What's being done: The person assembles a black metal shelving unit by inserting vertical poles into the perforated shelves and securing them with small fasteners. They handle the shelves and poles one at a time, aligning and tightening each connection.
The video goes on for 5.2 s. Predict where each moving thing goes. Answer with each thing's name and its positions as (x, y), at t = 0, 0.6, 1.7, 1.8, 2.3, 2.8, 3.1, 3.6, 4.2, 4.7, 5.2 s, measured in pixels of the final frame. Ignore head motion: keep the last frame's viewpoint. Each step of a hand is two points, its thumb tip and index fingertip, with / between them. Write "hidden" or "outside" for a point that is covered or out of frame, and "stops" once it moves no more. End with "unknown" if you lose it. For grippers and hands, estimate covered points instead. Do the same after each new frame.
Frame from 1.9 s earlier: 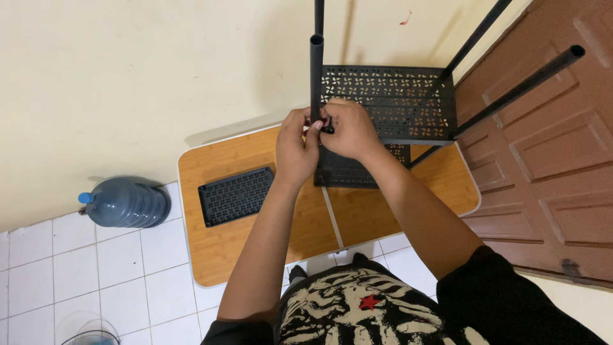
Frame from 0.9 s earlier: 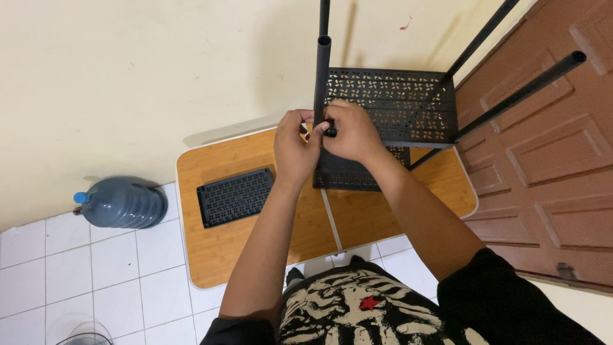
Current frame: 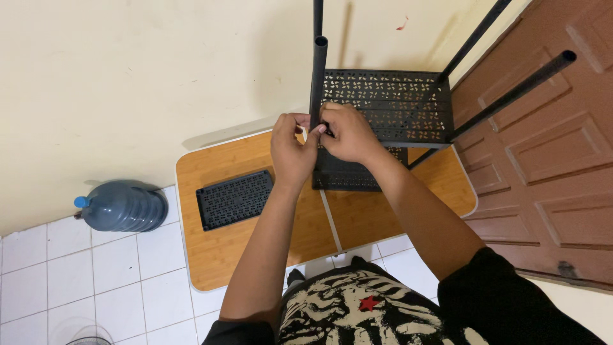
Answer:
black tube pole: (317, 83) (315, 82) (315, 95) (295, 106) (266, 106) (281, 109) (287, 106) (281, 109) (275, 110) (264, 119) (250, 133)
left hand: (322, 125)/(310, 120) (319, 126)/(313, 118) (321, 124)/(311, 114) (318, 122)/(312, 117) (278, 108)/(274, 101) (253, 116)/(239, 108) (240, 122)/(228, 114) (226, 125)/(227, 119) (217, 128)/(208, 129) (203, 136)/(194, 138) (190, 154)/(181, 155)
right hand: (320, 134)/(319, 126) (317, 132)/(324, 123) (319, 130)/(316, 119) (319, 127)/(311, 113) (319, 118)/(310, 108) (340, 96)/(334, 89) (347, 92)/(349, 83) (343, 94)/(342, 85) (344, 92)/(341, 84) (334, 102)/(334, 103) (318, 114)/(317, 116)

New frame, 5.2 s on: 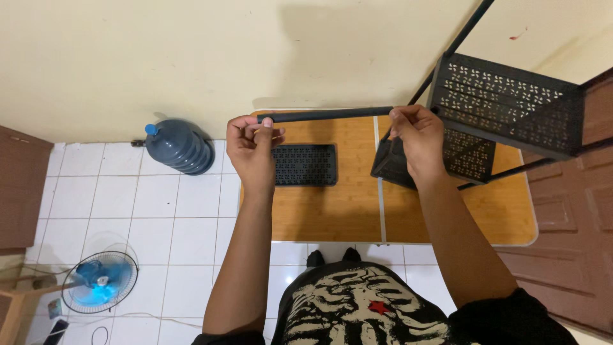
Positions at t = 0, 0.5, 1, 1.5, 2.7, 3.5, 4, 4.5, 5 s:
black tube pole: (326, 114) (321, 122) (302, 118) (298, 124) (314, 158) (325, 182) (332, 200) stops
left hand: (266, 120)/(257, 119) (258, 133)/(255, 135) (261, 127)/(258, 118) (259, 138)/(256, 127) (276, 168)/(273, 160) (287, 186)/(284, 182) (291, 189)/(286, 172) (306, 187)/(296, 168) (302, 175)/(290, 156)
right hand: (394, 113)/(392, 114) (384, 124)/(387, 120) (376, 135)/(379, 123) (371, 136)/(374, 124) (369, 172)/(374, 163) (376, 190)/(379, 186) (378, 190)/(384, 183) (388, 191)/(396, 177) (395, 178)/(397, 165)

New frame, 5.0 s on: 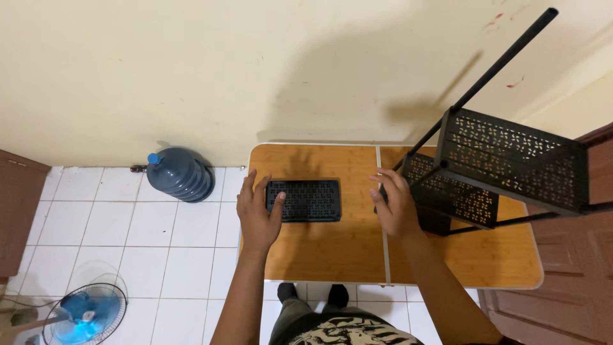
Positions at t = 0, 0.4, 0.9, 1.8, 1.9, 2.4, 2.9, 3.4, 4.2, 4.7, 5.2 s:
black perforated shelving unit: (508, 165) (508, 165) (508, 165) (508, 165) (508, 165) (428, 135) (426, 128) (430, 130) (417, 135) (405, 131) (397, 127)
left hand: (282, 193)/(269, 176) (287, 184)/(273, 166) (300, 179)/(288, 160) (322, 173)/(312, 156) (334, 170)/(328, 153) (361, 168)/(368, 138) (372, 176)/(386, 152) (389, 206)/(407, 173) (354, 158)/(361, 144) (353, 166)/(350, 154) (351, 164)/(345, 152)
right hand: (372, 189)/(373, 177) (377, 185)/(377, 171) (390, 180)/(390, 165) (404, 143)/(419, 123) (397, 139)/(413, 116) (379, 141)/(395, 112) (389, 111)/(423, 87) (361, 134)/(418, 91) (372, 145)/(381, 105) (366, 135)/(359, 108) (359, 136)/(350, 113)

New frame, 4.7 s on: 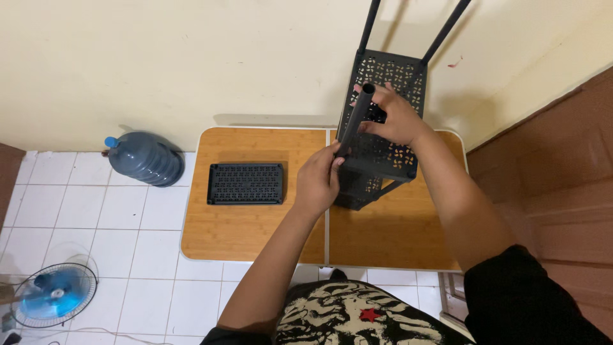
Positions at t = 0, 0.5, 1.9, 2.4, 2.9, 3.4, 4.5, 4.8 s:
right hand: (358, 129)/(355, 102) (352, 130)/(346, 107) (342, 165)/(342, 144) (341, 160)/(335, 134) (333, 160)/(340, 154) (333, 160)/(343, 150) (340, 159)/(345, 155) (338, 157)/(346, 155)

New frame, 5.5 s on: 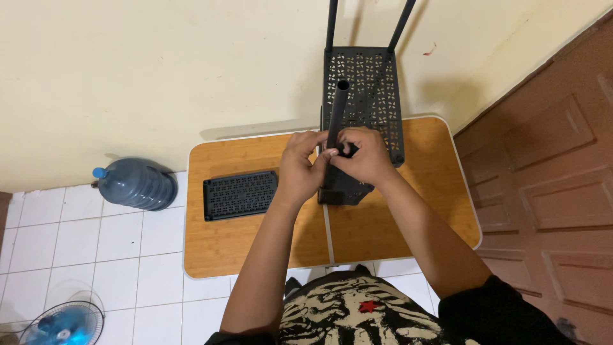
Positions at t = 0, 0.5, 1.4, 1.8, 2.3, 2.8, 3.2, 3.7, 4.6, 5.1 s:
left hand: (335, 151)/(331, 132) (335, 150)/(329, 139) (337, 150)/(330, 135) (338, 151)/(336, 138) (337, 153)/(335, 135) (340, 154)/(332, 136) (339, 152)/(333, 135) (329, 150)/(323, 110) (335, 152)/(333, 133) (337, 149)/(331, 135)
right hand: (330, 155)/(339, 148) (329, 155)/(339, 152) (328, 157)/(329, 144) (331, 157)/(340, 150) (329, 157)/(330, 148) stops

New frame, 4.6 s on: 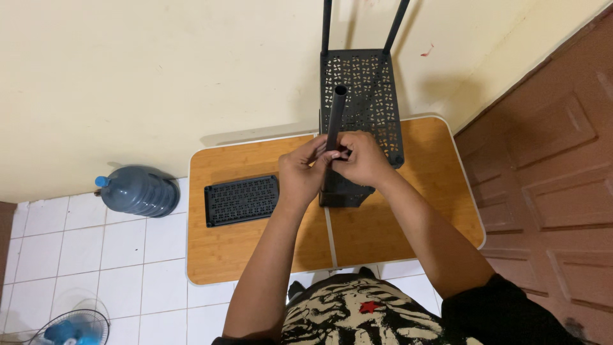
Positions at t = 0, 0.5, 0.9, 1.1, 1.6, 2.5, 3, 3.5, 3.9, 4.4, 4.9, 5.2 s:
left hand: (334, 153)/(332, 135) (337, 151)/(330, 137) (335, 152)/(333, 140) (332, 153)/(333, 137) (335, 156)/(332, 139) (337, 155)/(324, 140) (334, 150)/(331, 140) (332, 156)/(330, 145) stops

